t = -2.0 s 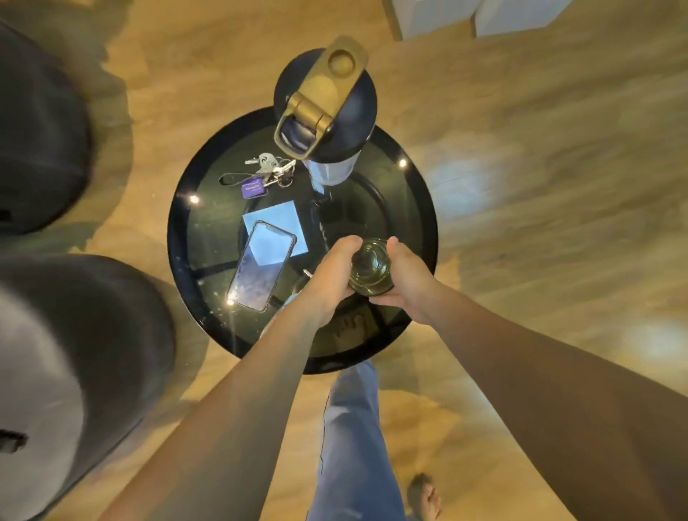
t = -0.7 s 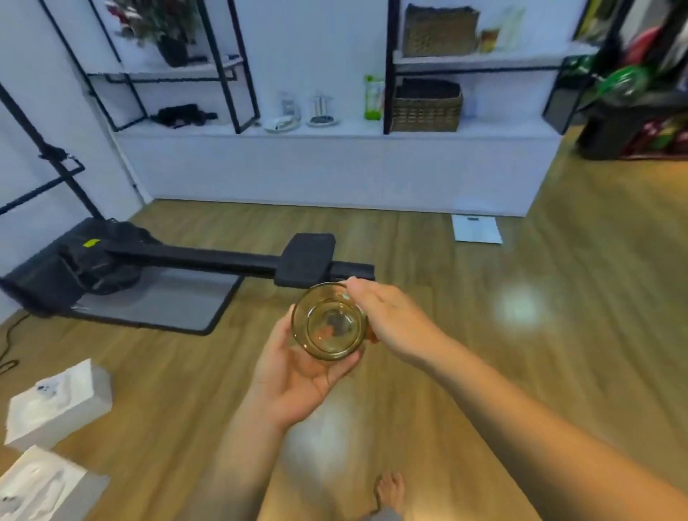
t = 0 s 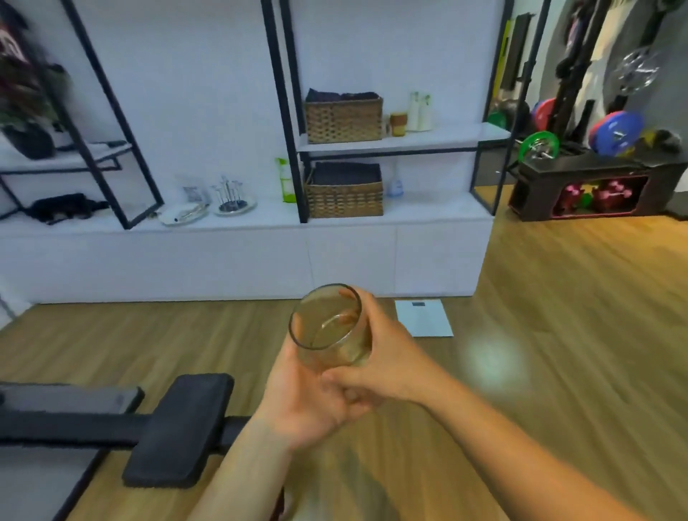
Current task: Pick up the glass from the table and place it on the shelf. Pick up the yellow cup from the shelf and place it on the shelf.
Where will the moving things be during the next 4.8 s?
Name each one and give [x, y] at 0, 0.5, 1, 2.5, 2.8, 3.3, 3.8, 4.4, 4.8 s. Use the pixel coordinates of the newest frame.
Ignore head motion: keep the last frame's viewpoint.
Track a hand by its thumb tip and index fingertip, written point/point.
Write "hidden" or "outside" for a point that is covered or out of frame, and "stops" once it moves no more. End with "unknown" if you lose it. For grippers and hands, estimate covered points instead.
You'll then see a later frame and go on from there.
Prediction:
smoky tinted drinking glass: [331, 328] [325, 226] [297, 188] [198, 161] [199, 164] [210, 183] [213, 191] stops
left hand: [311, 313]/[364, 331] [305, 216]/[322, 220] [294, 182]/[287, 186] [191, 155]/[190, 155] [190, 154]/[197, 156] [201, 169]/[207, 177] [204, 172]/[211, 182] [214, 145]/[219, 148] [240, 131]/[245, 133]
right hand: [323, 381]/[334, 293] [317, 214]/[319, 211] [298, 190]/[294, 179] [193, 162]/[193, 156] [195, 165]/[197, 161] [207, 183]/[209, 180] [211, 193]/[214, 187] [216, 161]/[223, 158] [247, 139]/[255, 137]

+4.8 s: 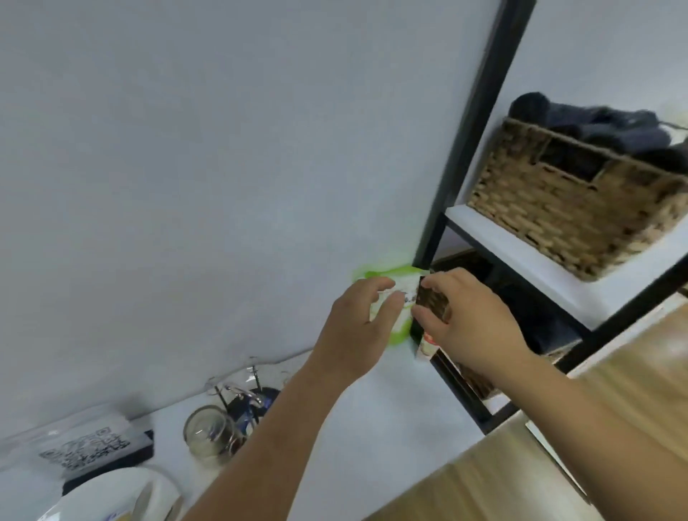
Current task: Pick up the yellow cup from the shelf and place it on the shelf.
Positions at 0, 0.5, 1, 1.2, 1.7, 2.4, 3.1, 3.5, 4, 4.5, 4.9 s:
yellow cup with brown sleeve: outside outside outside outside outside [684, 175] outside outside [606, 506] [367, 405] [250, 355]
left hand: [397, 291]/[399, 284] outside outside outside outside/[674, 169] outside/[669, 169] outside outside [579, 509]/[551, 474] [302, 430]/[305, 433] [233, 381]/[219, 383]
right hand: [411, 307]/[418, 282] outside outside outside outside [669, 193]/[676, 185] outside outside outside/[533, 445] [361, 432]/[337, 373] [249, 375]/[253, 327]

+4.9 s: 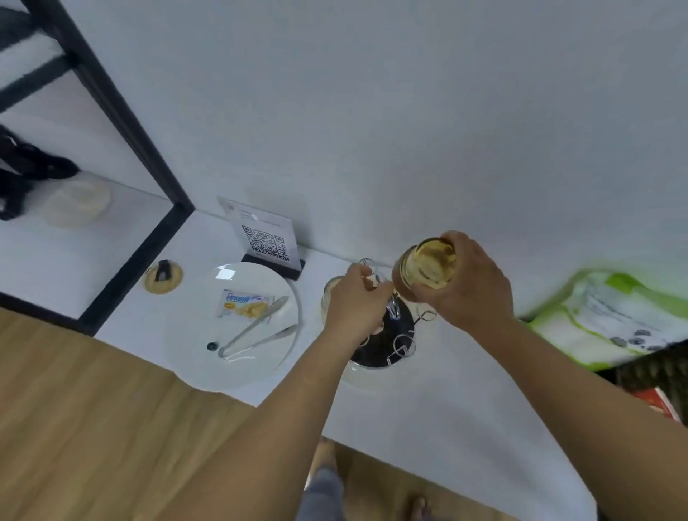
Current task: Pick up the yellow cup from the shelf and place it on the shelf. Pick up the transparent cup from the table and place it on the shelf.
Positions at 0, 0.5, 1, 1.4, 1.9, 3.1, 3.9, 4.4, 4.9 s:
yellow cup with brown sleeve: [425, 270] [405, 280] [411, 280] [404, 290] stops
left hand: [389, 279]/[375, 270] [391, 239]/[400, 252] [404, 232]/[412, 240] [600, 280]/[610, 290] unknown
right hand: [406, 285]/[439, 242] [391, 293]/[411, 258] [396, 284]/[427, 246] [547, 332]/[595, 304] outside unknown

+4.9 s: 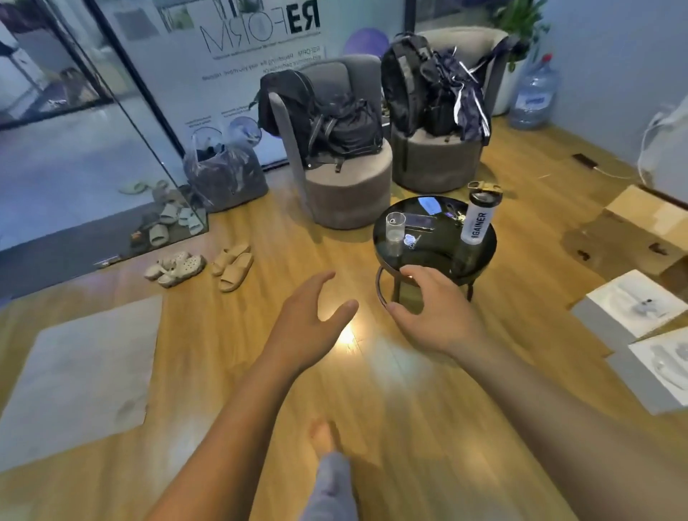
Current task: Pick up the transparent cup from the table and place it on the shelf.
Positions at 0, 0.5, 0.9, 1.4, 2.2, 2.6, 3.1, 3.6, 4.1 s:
transparent cup: [394, 228] [394, 228] [394, 228] [396, 226] [409, 214] [475, 172] [585, 249] hidden hidden
left hand: [355, 296]/[334, 264] [393, 177]/[391, 167] [407, 170]/[406, 167] [400, 198]/[393, 195] [407, 199]/[413, 190] [456, 166]/[478, 152] [517, 225]/[583, 192] unknown
right hand: [387, 301]/[400, 264] [422, 210]/[444, 188] [425, 188]/[443, 175] [397, 212]/[412, 195] [399, 193]/[416, 186] [453, 147]/[489, 138] [521, 174]/[639, 193] unknown

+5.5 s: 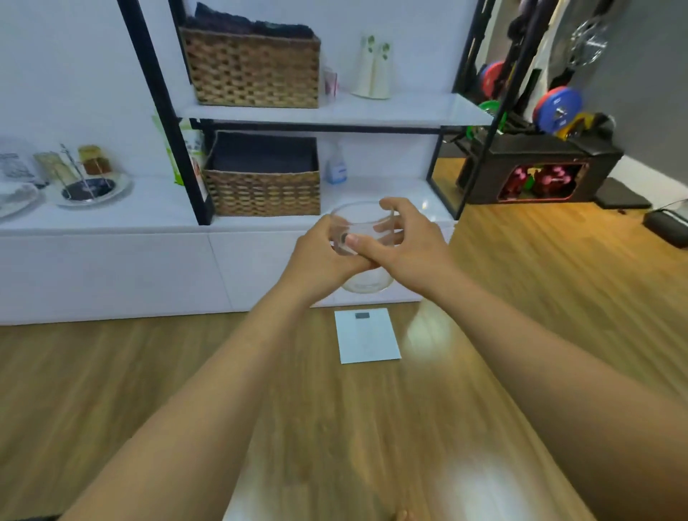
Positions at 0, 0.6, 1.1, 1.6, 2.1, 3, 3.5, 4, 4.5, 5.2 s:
smoky tinted drinking glass: [56, 169] [56, 169] [56, 169] [56, 169] [56, 169] [56, 169] [56, 169] [56, 169] [56, 169] [70, 159]
transparent cup: [363, 247] [137, 145] [41, 127] [31, 135] [46, 144] [67, 160] [70, 170] [62, 170] [59, 166] [53, 164]
left hand: [381, 257]/[356, 226] [151, 135]/[124, 137] [54, 122]/[22, 112] [33, 117]/[19, 114] [39, 135]/[44, 135] [65, 149]/[73, 158] [64, 162]/[71, 167] [54, 161]/[64, 161] [52, 160]/[58, 166] [55, 167]/[56, 159]
right hand: [347, 232]/[376, 196] [114, 115]/[131, 122] [28, 101]/[44, 121] [20, 112]/[31, 129] [48, 130]/[49, 146] [75, 148]/[74, 165] [74, 162]/[75, 174] [70, 161]/[74, 178] [75, 159]/[88, 173] [77, 164]/[82, 162]

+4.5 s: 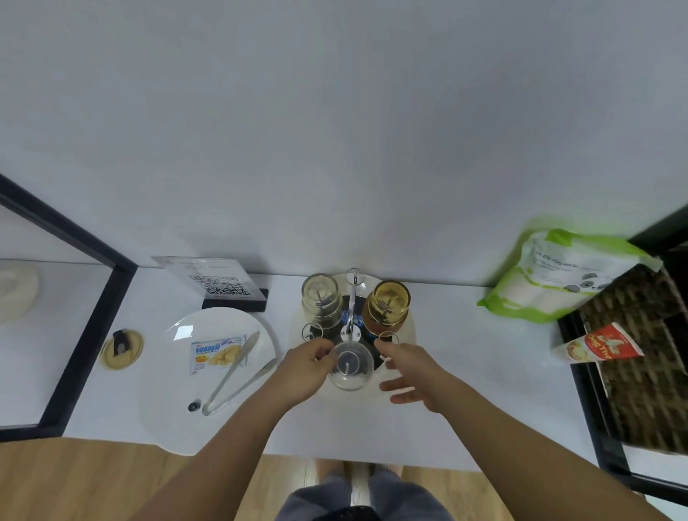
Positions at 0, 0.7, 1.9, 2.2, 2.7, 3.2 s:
smoky tinted drinking glass: [321, 299] [329, 292] [347, 285] [344, 283] [337, 286] [335, 287]
yellow cup with brown sleeve: [387, 306] [389, 314] [385, 340] [386, 338] [381, 334] [381, 334]
transparent cup: [350, 364] [338, 359] [320, 337] [321, 340] [327, 348] [330, 350]
left hand: [336, 351]/[340, 350] [353, 378]/[332, 329] [330, 333]/[320, 300] [332, 347]/[304, 303] [339, 370]/[311, 323] [342, 374]/[315, 321]
right hand: [376, 341]/[385, 352] [379, 349]/[387, 345] [357, 297]/[365, 260] [326, 288]/[339, 254] [329, 293]/[337, 252] [321, 295]/[337, 262]

